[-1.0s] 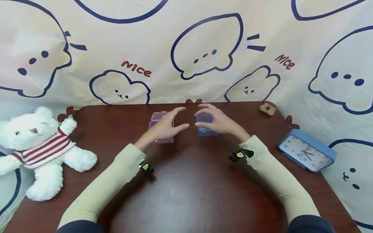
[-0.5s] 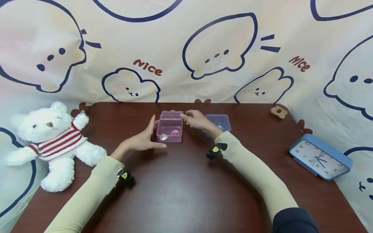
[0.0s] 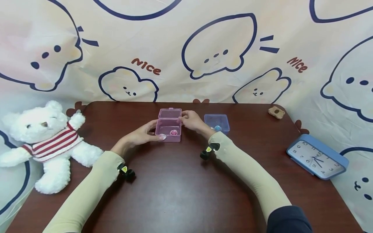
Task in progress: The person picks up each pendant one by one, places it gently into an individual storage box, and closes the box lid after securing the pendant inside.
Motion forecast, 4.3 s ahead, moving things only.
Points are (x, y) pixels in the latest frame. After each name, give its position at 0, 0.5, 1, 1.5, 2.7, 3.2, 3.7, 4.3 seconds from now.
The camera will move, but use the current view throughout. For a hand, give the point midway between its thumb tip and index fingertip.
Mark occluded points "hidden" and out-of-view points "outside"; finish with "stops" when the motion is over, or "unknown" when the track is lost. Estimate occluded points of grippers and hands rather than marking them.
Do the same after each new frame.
right hand: (176, 115) (176, 115) (172, 110) (172, 106) (173, 119) (172, 126) (172, 130) (171, 129)

